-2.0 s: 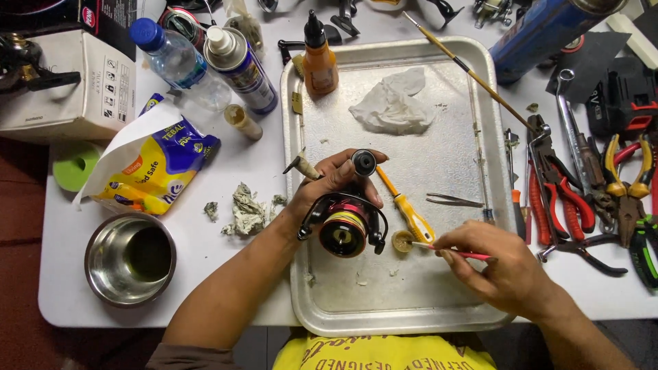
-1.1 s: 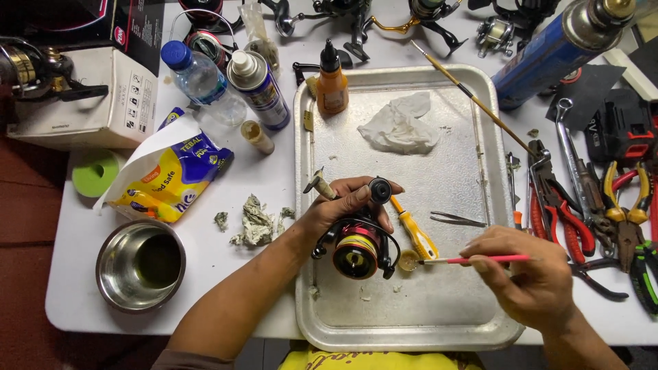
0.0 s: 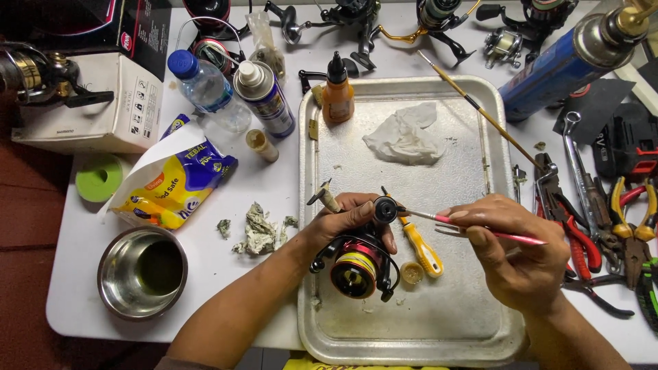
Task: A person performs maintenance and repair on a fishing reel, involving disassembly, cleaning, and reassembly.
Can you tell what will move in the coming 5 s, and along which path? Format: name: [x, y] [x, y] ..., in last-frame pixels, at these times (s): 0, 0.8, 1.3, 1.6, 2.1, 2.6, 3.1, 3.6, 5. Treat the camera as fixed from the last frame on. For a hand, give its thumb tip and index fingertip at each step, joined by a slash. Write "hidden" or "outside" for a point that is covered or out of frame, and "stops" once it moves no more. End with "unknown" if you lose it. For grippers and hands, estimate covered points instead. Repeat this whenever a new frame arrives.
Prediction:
red and black spinning reel with yellow line: [356, 262] [356, 265] [357, 266] [357, 262] [351, 241] [354, 252] [355, 253] [352, 269] [358, 210]
small pink-handled brush: [473, 227] [470, 225] [473, 237] [494, 246] [453, 297] [443, 301] [449, 297] stops
round black drag knob: [385, 210] [386, 213] [387, 214] [385, 210] [367, 186] [375, 197] [379, 199] [386, 216] [390, 214]
left hand: [371, 206]/[403, 216] [375, 210]/[408, 217] [376, 210]/[406, 219] [372, 208]/[405, 214] [360, 191]/[387, 184] [364, 197]/[396, 198] [365, 199]/[400, 201] [374, 215]/[408, 218] [340, 173]/[355, 189]
right hand: [469, 231]/[459, 219] [461, 228]/[448, 219] [460, 234]/[446, 230] [498, 256]/[484, 240] [456, 317]/[453, 294] [443, 313]/[452, 303] [435, 316]/[452, 293] [398, 239]/[387, 196] [393, 219]/[402, 222]

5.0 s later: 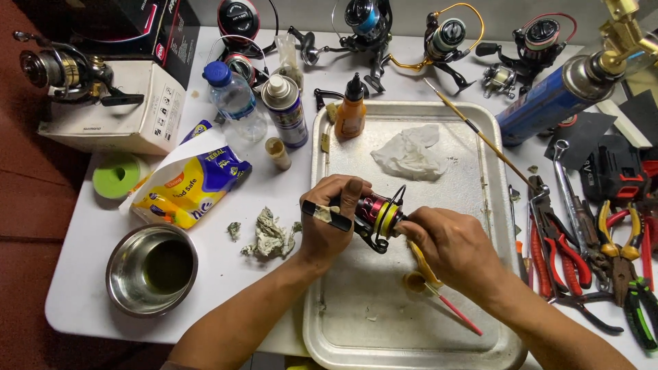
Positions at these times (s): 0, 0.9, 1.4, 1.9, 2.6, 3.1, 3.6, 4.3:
left hand: [358, 178]/[369, 195] [349, 184]/[367, 192] [350, 186]/[369, 194] [347, 176]/[369, 189] [346, 173]/[369, 193] [342, 172]/[366, 191] [352, 176]/[371, 196] [357, 180]/[376, 201]
right hand: [402, 226]/[409, 230] [404, 228]/[407, 212] [404, 228]/[413, 235] [407, 206]/[405, 247] [402, 227]/[413, 210] [401, 221]/[413, 230] [406, 211]/[409, 256] [406, 231]/[424, 227]

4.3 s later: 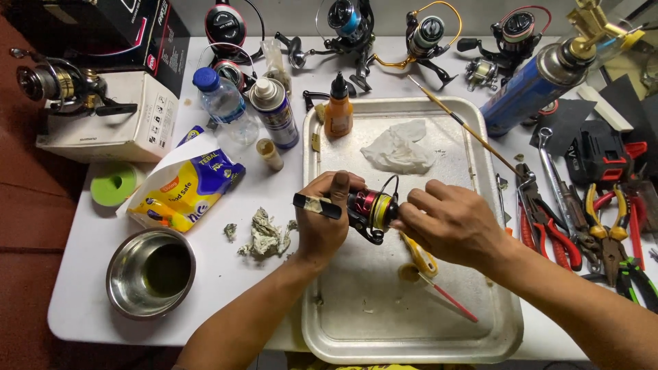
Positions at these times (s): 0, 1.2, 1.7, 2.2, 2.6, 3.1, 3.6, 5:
red and black spinning reel with yellow line: [366, 208] [362, 203] [361, 205] [362, 206] [360, 205] [356, 202] [358, 203] [352, 152]
round black drag knob: [393, 213] [390, 209] [388, 211] [390, 212] [388, 210] [383, 204] hidden hidden
left hand: [343, 172]/[363, 192] [340, 170]/[359, 185] [332, 168]/[358, 189] [335, 170]/[361, 190] [334, 165]/[359, 186] [331, 163]/[354, 182] [336, 161]/[361, 182] [369, 178]/[332, 132]
right hand: [393, 219]/[411, 215] [392, 214]/[405, 217] [397, 217]/[401, 199] [392, 218]/[409, 212] [394, 220]/[404, 204] [379, 223]/[379, 183] [391, 214]/[380, 192] [372, 214]/[373, 175]

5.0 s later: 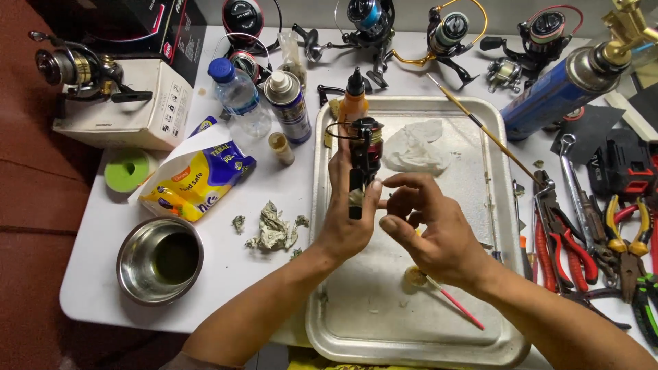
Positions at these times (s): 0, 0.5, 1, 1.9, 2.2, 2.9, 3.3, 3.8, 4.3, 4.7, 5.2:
red and black spinning reel with yellow line: [365, 152] [362, 166] [350, 162] [366, 174] [371, 176] [385, 185] [385, 184] [372, 175] [345, 156] [356, 162] [371, 172]
round black drag knob: hidden [366, 125] [348, 129] [361, 145] [366, 149] [383, 158] [384, 158] [370, 147] [338, 127] [352, 135] [367, 144]
small black reel side cap: hidden hidden [412, 204] [387, 203] [394, 204] [403, 213] [408, 218] [380, 285] [377, 301] [383, 262] [394, 198]
left hand: [381, 180]/[345, 131] [337, 163]/[343, 129] [337, 170]/[333, 138] [377, 204]/[349, 160] [380, 211]/[355, 162] [393, 228]/[359, 173] [392, 225]/[360, 168] [377, 209]/[353, 162] [354, 191]/[330, 155] [364, 199]/[338, 158] [381, 206]/[351, 158]
right hand: [382, 217]/[385, 178] [371, 219]/[368, 196] [387, 205]/[383, 196] [394, 200]/[390, 189] [397, 206]/[397, 194] [400, 225]/[410, 205] [399, 228]/[408, 208] [406, 219]/[404, 206] [380, 303]/[375, 287] [394, 252]/[390, 242] [395, 203]/[391, 191]

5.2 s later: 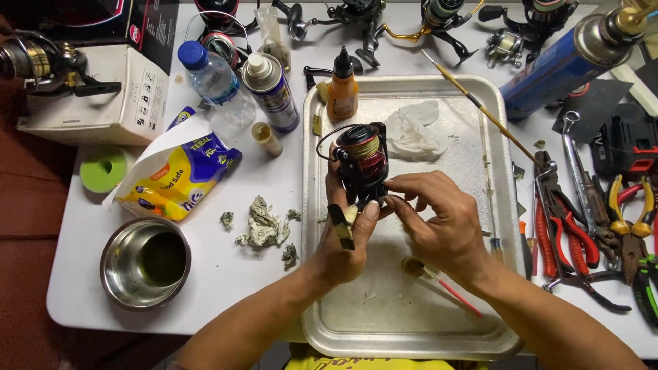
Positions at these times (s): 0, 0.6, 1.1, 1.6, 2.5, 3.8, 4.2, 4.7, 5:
red and black spinning reel with yellow line: [363, 164] [382, 169] [384, 170] [396, 178] [400, 193] [562, 161] [555, 135] [579, 132] [544, 143]
round black drag knob: [357, 135] [379, 139] [383, 141] [396, 152] [405, 172] [580, 124] [560, 103] [585, 101] [553, 112]
small black reel side cap: [388, 195] [396, 201] [398, 207] hidden hidden hidden hidden hidden hidden
black reel crank handle: [321, 71] [321, 71] [321, 71] [321, 71] [321, 71] [321, 71] [351, 62] [341, 63] [340, 40]
left hand: [374, 202]/[341, 149] [383, 216]/[358, 162] [390, 219]/[361, 161] [391, 228]/[370, 180] [388, 239]/[372, 190] [320, 47]/[326, 43] [314, 67]/[316, 68] [317, 80]/[313, 69] [306, 47]/[313, 44]
right hand: [389, 197]/[385, 185] [398, 194]/[399, 188] [386, 214]/[402, 199] [392, 219]/[401, 222] [403, 223]/[406, 224] [505, 219]/[483, 212] [487, 218]/[464, 218] [498, 209]/[476, 207] [487, 209]/[466, 205]

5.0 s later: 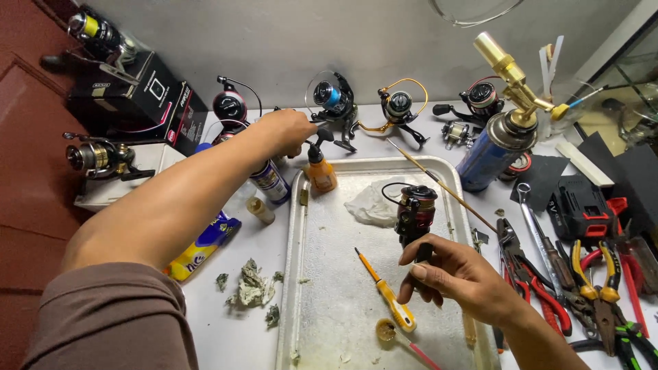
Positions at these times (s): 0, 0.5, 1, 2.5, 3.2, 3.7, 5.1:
red and black spinning reel with yellow line: [416, 214] [388, 232] [391, 237] [397, 234] [392, 231] [384, 236] [384, 236]
round black drag knob: [421, 192] [394, 211] [396, 216] [401, 215] [381, 219] [372, 225] [372, 225]
black reel crank handle: [319, 136] [315, 74] [285, 190] [309, 168] [317, 153] [342, 264] [351, 281]
left hand: [292, 141]/[299, 139] [276, 71]/[281, 73] [295, 206]/[297, 209] [299, 192]/[306, 183] [313, 177]/[315, 167] [341, 255]/[338, 251] [337, 240]/[337, 256]
right hand: [414, 268]/[402, 265] [398, 283]/[395, 288] [404, 278]/[401, 283] [408, 281]/[412, 295] [391, 282]/[404, 285] [386, 297]/[397, 287] [362, 293]/[354, 272]

